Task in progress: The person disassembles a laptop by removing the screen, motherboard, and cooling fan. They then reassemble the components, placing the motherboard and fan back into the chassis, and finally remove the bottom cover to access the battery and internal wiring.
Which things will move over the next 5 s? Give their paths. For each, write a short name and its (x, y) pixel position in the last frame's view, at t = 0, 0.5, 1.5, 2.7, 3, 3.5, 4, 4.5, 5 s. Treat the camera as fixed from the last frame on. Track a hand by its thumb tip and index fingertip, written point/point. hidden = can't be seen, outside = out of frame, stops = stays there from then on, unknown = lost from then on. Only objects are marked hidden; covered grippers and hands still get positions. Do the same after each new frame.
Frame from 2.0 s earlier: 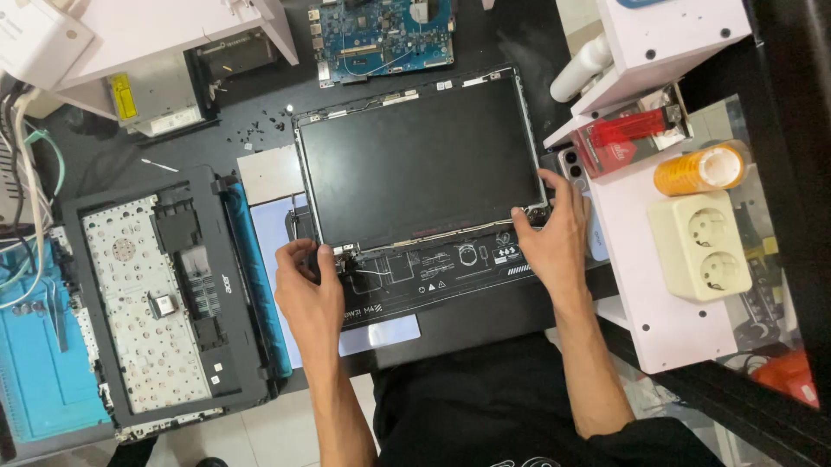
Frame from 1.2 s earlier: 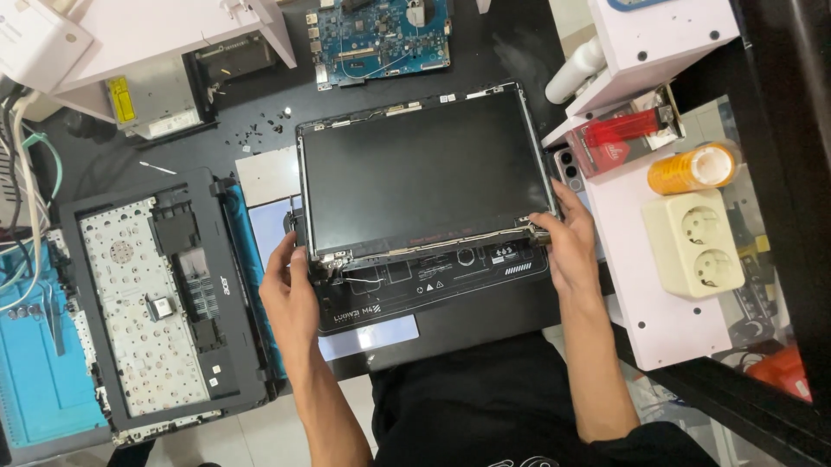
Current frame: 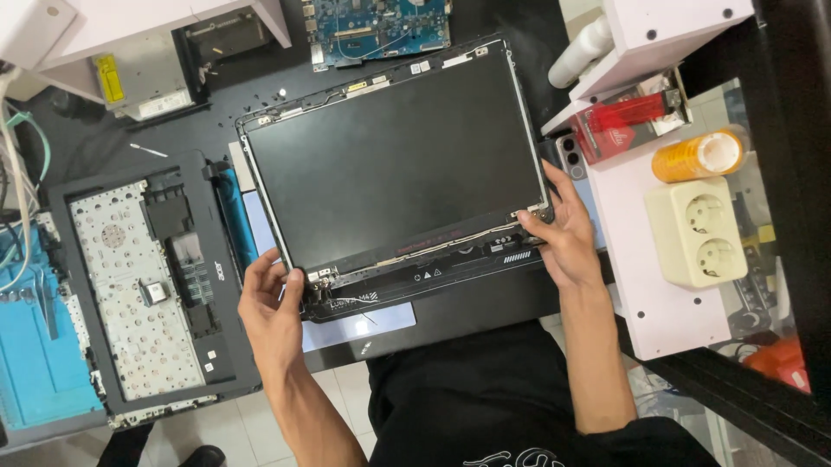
laptop screen assembly: (392, 169) (314, 201) (133, 315) (127, 301) stops
blue motherboard: (377, 21) (377, 21) (377, 21) (377, 21) (377, 21) (382, 26) (377, 54) (370, 81) (370, 80)
left hand: (299, 273)/(280, 251) (251, 340)/(241, 327) (215, 418)/(214, 425) (178, 398)/(175, 382) (302, 171)/(293, 152) (333, 71)/(299, 40) (308, 64)/(288, 50) (279, 66)/(290, 69) (275, 67)/(289, 70)
right hand: (516, 219)/(534, 162) (453, 170)/(445, 141) (148, 186)/(126, 181) (398, 28)/(395, 17) (433, 35)/outside (444, 41)/outside (447, 46)/(439, 1) (423, 32)/outside (410, 44)/outside

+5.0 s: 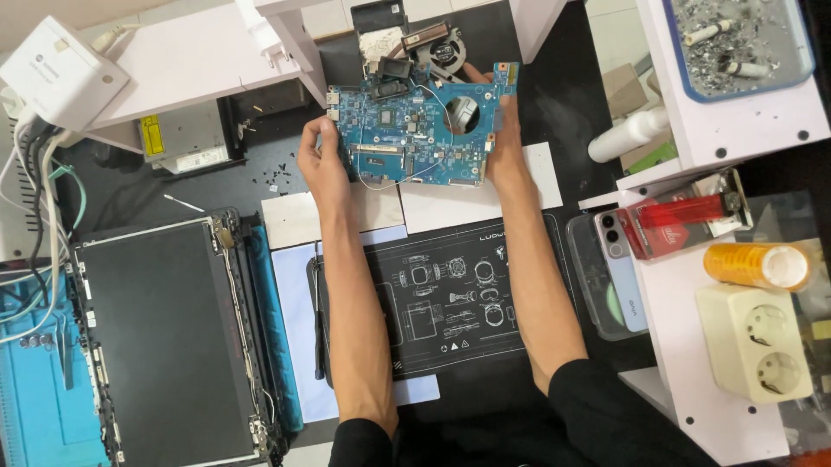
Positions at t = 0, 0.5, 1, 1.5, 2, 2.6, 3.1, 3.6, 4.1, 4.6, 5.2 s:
blue motherboard: (413, 132) (401, 123) (390, 115) (419, 143) (421, 151) (431, 162) stops
silver touchpad module: hidden (500, 115) (526, 103) (452, 118) (432, 148) (436, 159) stops
left hand: (326, 122)/(338, 124) (314, 129)/(330, 129) (307, 128)/(321, 126) (341, 124)/(349, 119) (348, 130)/(351, 134) (351, 130)/(352, 147) stops
right hand: (462, 109)/(470, 64) (518, 95)/(512, 83) (554, 88)/(550, 71) (488, 90)/(480, 79) (458, 115)/(455, 99) (472, 102)/(476, 85) (434, 99)/(434, 19) (442, 103)/(434, 28) (443, 105)/(438, 30) (456, 96)/(442, 38) (458, 74)/(458, 15)

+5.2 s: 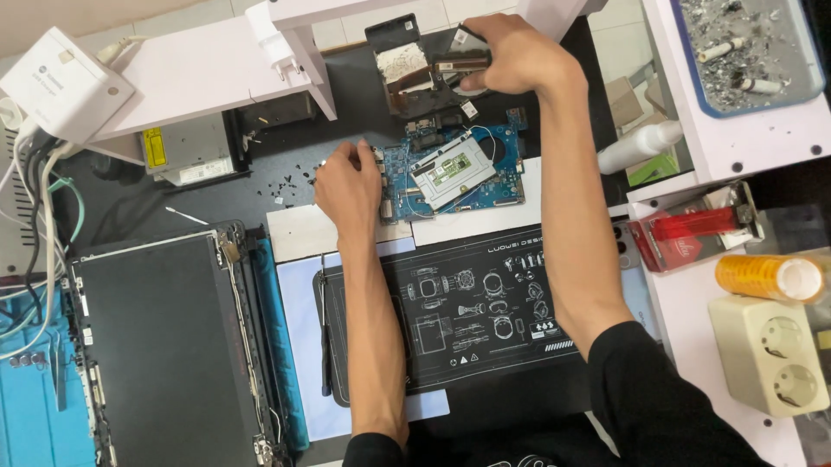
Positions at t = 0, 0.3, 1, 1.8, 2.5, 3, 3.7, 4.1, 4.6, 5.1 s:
cooling fan with copper heat pipe: (461, 70) (469, 95) (454, 157) stops
small wireless card: (469, 110) hidden hidden (470, 105) (452, 134) (439, 153) (434, 178) stops
black speaker with wire: hidden hidden hidden hidden hidden hidden (450, 111) (444, 112) (428, 130) (425, 165)
black L-shaped bottom cover with foil: (404, 70) (404, 70) (404, 70) (404, 70) (404, 70) (404, 70) (404, 70) (404, 70) (404, 70) (425, 75)
right hand: (468, 88)/(468, 31) (468, 116)/(463, 71) (447, 164)/(440, 139) (469, 117)/(465, 96) (451, 143)/(445, 129) (447, 168)/(437, 140) (451, 122)/(453, 101) (444, 120)/(444, 103) (438, 128)/(432, 108) (482, 106)/(475, 66)

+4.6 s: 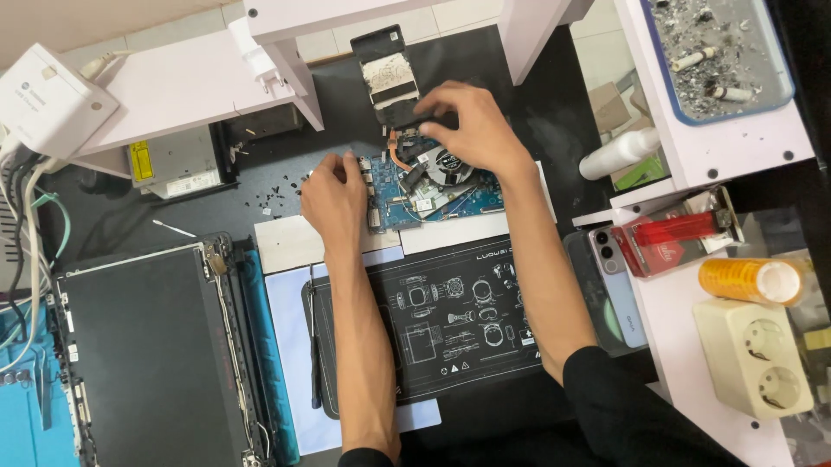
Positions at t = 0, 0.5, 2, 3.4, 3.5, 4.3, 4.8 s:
blue motherboard: (434, 185) (434, 185) (431, 181) (435, 178) (435, 177) (343, 259) (185, 372)
cooling fan with copper heat pipe: (444, 163) (444, 163) (444, 163) (441, 161) (441, 159) (347, 233) (165, 348)
black speaker with wire: (415, 140) (413, 175) hidden hidden hidden (321, 259) hidden
black L-shaped bottom cover with foil: (395, 87) (406, 90) (405, 178) (399, 183) (400, 181) (309, 283) (166, 415)
left hand: (349, 152)/(350, 169) (348, 153)/(351, 170) (340, 149)/(350, 168) (370, 166)/(353, 166) (370, 167)/(353, 165) (271, 284)/(251, 288) (143, 446)/(134, 461)
right hand: (425, 139)/(418, 119) (469, 116)/(461, 77) (463, 175)/(461, 168) (475, 181)/(500, 127) (476, 179)/(500, 126) (384, 243)/(388, 183) (192, 329)/(152, 286)

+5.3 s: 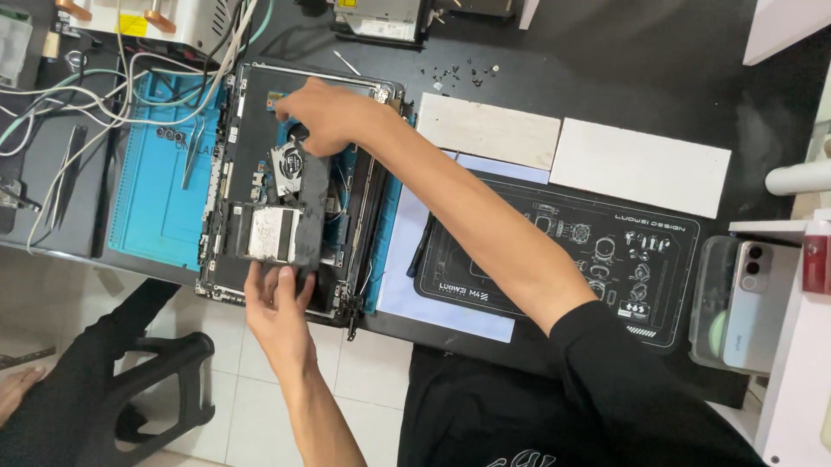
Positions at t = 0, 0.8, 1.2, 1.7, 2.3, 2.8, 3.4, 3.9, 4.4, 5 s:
laptop screen assembly: (296, 195) (296, 195) (296, 195) (288, 202) (316, 217) (375, 218) (393, 231) (493, 246) (608, 269) outside
black laptop chassis with bezel: (299, 200) (299, 200) (299, 200) (290, 207) (315, 221) (368, 219) (385, 232) (483, 243) (584, 258) outside
blue motherboard: (301, 182) (304, 182) (304, 182) (305, 191) (342, 200) (400, 204) (420, 225) (525, 258) (629, 288) outside
cooling fan with copper heat pipe: (288, 166) (286, 172) (286, 172) (287, 180) (327, 190) (386, 195) (408, 214) (524, 245) (637, 268) outside
black speaker with wire: hidden (292, 211) (292, 211) (295, 222) (323, 234) (371, 236) (383, 253) (478, 266) (571, 274) outside
black L-shaped bottom cover with foil: (288, 221) (300, 236) (300, 236) (301, 247) (321, 264) (360, 266) (370, 277) (445, 279) (527, 280) outside
left hand: (283, 272)/(258, 262) (272, 317)/(255, 303) (267, 315)/(258, 304) (253, 315)/(259, 300) (249, 314)/(252, 296) (275, 297)/(280, 280) (278, 292)/(281, 281) (365, 231)/(347, 217) (454, 190)/(435, 169) outside
right hand: (316, 145)/(282, 118) (320, 102)/(341, 77) (321, 103)/(341, 77) (327, 107)/(339, 73) (398, 125)/(411, 95) (483, 151)/(490, 123) (519, 188)/(525, 159) (645, 273)/(633, 250) (809, 364)/(804, 314) outside

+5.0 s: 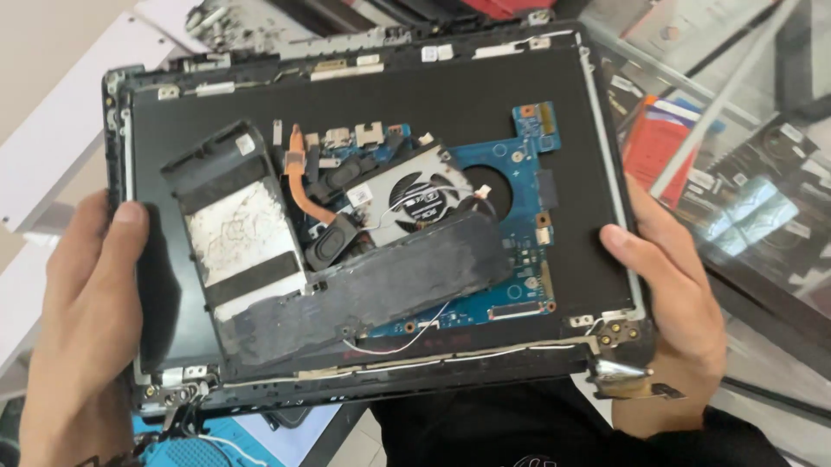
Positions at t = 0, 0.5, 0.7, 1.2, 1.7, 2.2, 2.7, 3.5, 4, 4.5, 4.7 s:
laptop screen assembly: (377, 214) (744, 125) outside outside outside outside outside outside outside hidden hidden
black laptop chassis with bezel: (374, 218) (721, 140) (823, 154) outside outside outside outside outside outside hidden hidden
blue motherboard: (422, 227) (710, 150) (777, 159) outside outside outside outside outside outside hidden hidden
cooling fan with copper heat pipe: (410, 201) (792, 121) outside outside outside outside outside outside outside hidden hidden
black speaker with wire: (332, 243) (605, 110) (680, 100) (732, 64) (741, 56) outside outside outside hidden hidden hidden
black L-shaped bottom cover with foil: (292, 270) (598, 124) (678, 121) (734, 87) (760, 65) outside outside outside outside hidden hidden
red Acer laptop: hidden outside outside outside outside outside outside (613, 29) (519, 137) (308, 396) (315, 432)
left hand: (133, 211)/(155, 206) outside outside outside outside outside outside outside/(390, 5) (277, 55)/(278, 97) (223, 446)/(220, 434) outside
right hand: (607, 235)/(582, 170) outside outside outside outside outside (648, 142)/(709, 61) (666, 142)/(623, 123) (653, 189)/(652, 142) (462, 344)/(453, 278) (419, 371)/(406, 313)

